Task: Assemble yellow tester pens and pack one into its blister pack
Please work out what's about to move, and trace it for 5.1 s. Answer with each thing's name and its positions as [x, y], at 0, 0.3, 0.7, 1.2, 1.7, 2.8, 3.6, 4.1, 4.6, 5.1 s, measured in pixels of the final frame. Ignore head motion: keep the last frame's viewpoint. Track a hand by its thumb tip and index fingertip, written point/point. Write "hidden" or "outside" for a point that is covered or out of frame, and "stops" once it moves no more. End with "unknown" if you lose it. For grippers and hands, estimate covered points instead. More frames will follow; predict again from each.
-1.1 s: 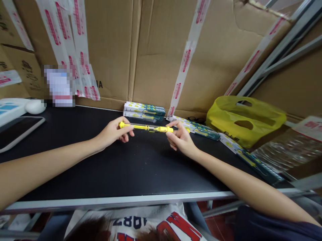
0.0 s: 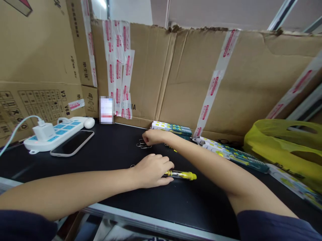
yellow and clear tester pen: [165, 173] [161, 168] [157, 162] [154, 160] [157, 166] [156, 167] [152, 174] [153, 173] [153, 175] [155, 173]
U-shaped metal wire handle: [142, 141] [142, 138] [183, 147] [181, 165] [180, 167] [178, 163] [180, 180] [198, 176] [194, 179] [193, 181]
left hand: [171, 179]/[170, 170] [167, 172]/[169, 169] [168, 161]/[171, 156] [168, 159]/[169, 155] [174, 164]/[175, 160] [177, 146]/[171, 151] [171, 171]/[171, 168] [175, 171]/[172, 168] [177, 174]/[172, 173] [173, 172]/[170, 171]
right hand: [149, 144]/[147, 143] [145, 140]/[145, 139] [185, 148]/[188, 149] [183, 161]/[184, 163] [183, 164]/[182, 165] [181, 162]/[180, 170] [180, 171]/[185, 174] [188, 156]/[193, 169] [180, 174]/[177, 165] [178, 169]/[176, 165]

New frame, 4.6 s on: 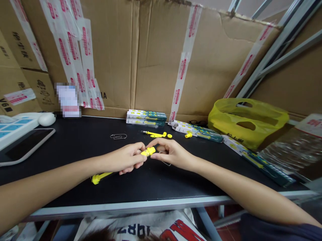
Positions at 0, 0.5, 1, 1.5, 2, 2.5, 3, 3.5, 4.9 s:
U-shaped metal wire handle: [164, 160] [163, 162] [162, 162] [155, 150] [152, 152] [153, 146] [157, 145] [158, 141] [156, 139]
left hand: [148, 159]/[145, 158] [146, 157]/[144, 157] [144, 158]/[142, 156] [147, 161]/[145, 157] [149, 153]/[145, 154] [150, 152]/[145, 156] [151, 144]/[147, 151] [149, 139]/[145, 149] [147, 143]/[136, 161]
right hand: [151, 158]/[149, 150] [149, 154]/[148, 150] [149, 154]/[148, 150] [158, 143]/[156, 140] [157, 145]/[156, 143] [161, 141]/[160, 141] [154, 146]/[161, 139] [153, 145]/[158, 148] [152, 149]/[158, 148]

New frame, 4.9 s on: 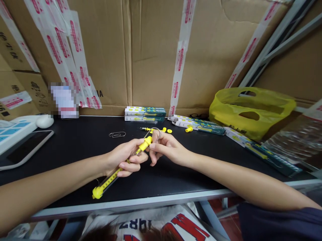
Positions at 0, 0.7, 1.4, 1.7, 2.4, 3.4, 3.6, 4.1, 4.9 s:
yellow and clear tester pen: [123, 166] [125, 164] [131, 157] [132, 155] [128, 165] [126, 151] [127, 152] [129, 148] [164, 128]
U-shaped metal wire handle: [153, 135] [153, 136] [160, 148] [159, 149] [152, 149] [142, 141] [141, 143] [135, 143] [171, 117]
left hand: [145, 140]/[134, 159] [145, 138]/[144, 158] [149, 154]/[149, 150] [146, 154]/[142, 152] [150, 149]/[146, 162] [144, 138]/[143, 143] [144, 139]/[144, 141] [144, 144]/[145, 139] [152, 155]/[152, 149]
right hand: [149, 146]/[156, 144] [151, 138]/[155, 146] [152, 154]/[152, 144] [153, 153]/[151, 144] [150, 152]/[154, 152] [190, 122]/[188, 119] [190, 125]/[188, 121] [190, 123]/[189, 119] [173, 110]/[172, 116]

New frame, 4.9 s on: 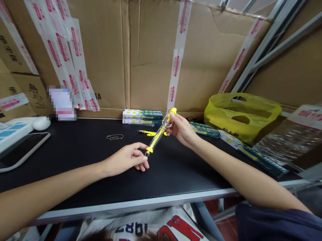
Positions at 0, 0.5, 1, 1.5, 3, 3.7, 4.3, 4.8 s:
yellow and clear tester pen: [160, 131] [160, 134] [154, 130] [130, 154] [121, 147] [125, 154] [123, 162] [133, 151]
U-shaped metal wire handle: [167, 120] [165, 123] [163, 123] [142, 154] [128, 142] [137, 152] [135, 159] [141, 149]
long white and green pen box: [196, 129] [196, 129] [196, 129] [196, 129] [166, 146] [175, 149] stops
left hand: [149, 157]/[149, 152] [150, 164]/[148, 165] [143, 150]/[134, 150] [141, 153]/[146, 144] [140, 145]/[138, 139] [144, 157]/[141, 148] [145, 165]/[144, 151] [143, 154]/[143, 133]
right hand: [169, 114]/[168, 120] [172, 111]/[170, 117] [165, 118]/[164, 124] [158, 134]/[153, 128] [153, 156]/[145, 135] [149, 156]/[144, 141] [150, 161]/[142, 144] [151, 154]/[147, 145]

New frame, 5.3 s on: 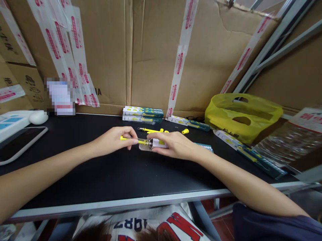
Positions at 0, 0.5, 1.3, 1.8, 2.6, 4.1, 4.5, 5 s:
yellow and clear tester pen: [146, 143] [156, 140] hidden hidden hidden hidden hidden hidden
long white and green pen box: [181, 146] [181, 145] [178, 151] stops
left hand: [140, 142]/[136, 143] [140, 135]/[138, 135] [149, 151]/[146, 148] [147, 146]/[144, 151] [147, 150]/[145, 156] [148, 147]/[138, 147] [146, 147]/[136, 152] [148, 156]/[141, 155]
right hand: [154, 150]/[147, 137] [154, 149]/[152, 137] [148, 160]/[145, 141] [146, 164]/[144, 144] [147, 162]/[144, 141] [152, 157]/[144, 142] [152, 158]/[144, 142] [149, 159]/[145, 144]

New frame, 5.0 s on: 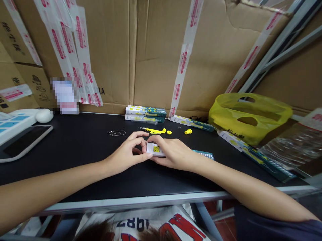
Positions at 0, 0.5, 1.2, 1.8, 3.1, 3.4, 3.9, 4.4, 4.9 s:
long white and green pen box: [180, 153] [154, 140] [140, 127] [144, 121] [145, 104] stops
thin yellow rod with spring: [151, 129] [151, 129] [151, 129] [151, 129] [150, 128] [153, 126] [152, 145] [158, 162] [157, 159]
left hand: [150, 155]/[144, 155] [132, 127]/[124, 131] [114, 118]/[108, 120] [119, 118]/[114, 118] [147, 140]/[151, 139] [143, 136]/[151, 130] [151, 148]/[152, 145] [156, 163]/[154, 161] [156, 162]/[153, 160]
right hand: [152, 158]/[148, 144] [164, 147]/[170, 138] [158, 137]/[164, 132] [164, 131]/[168, 125] [160, 132]/[160, 131] [159, 128]/[160, 129] [162, 126]/[161, 132] [155, 137]/[155, 137] [177, 127]/[173, 127]

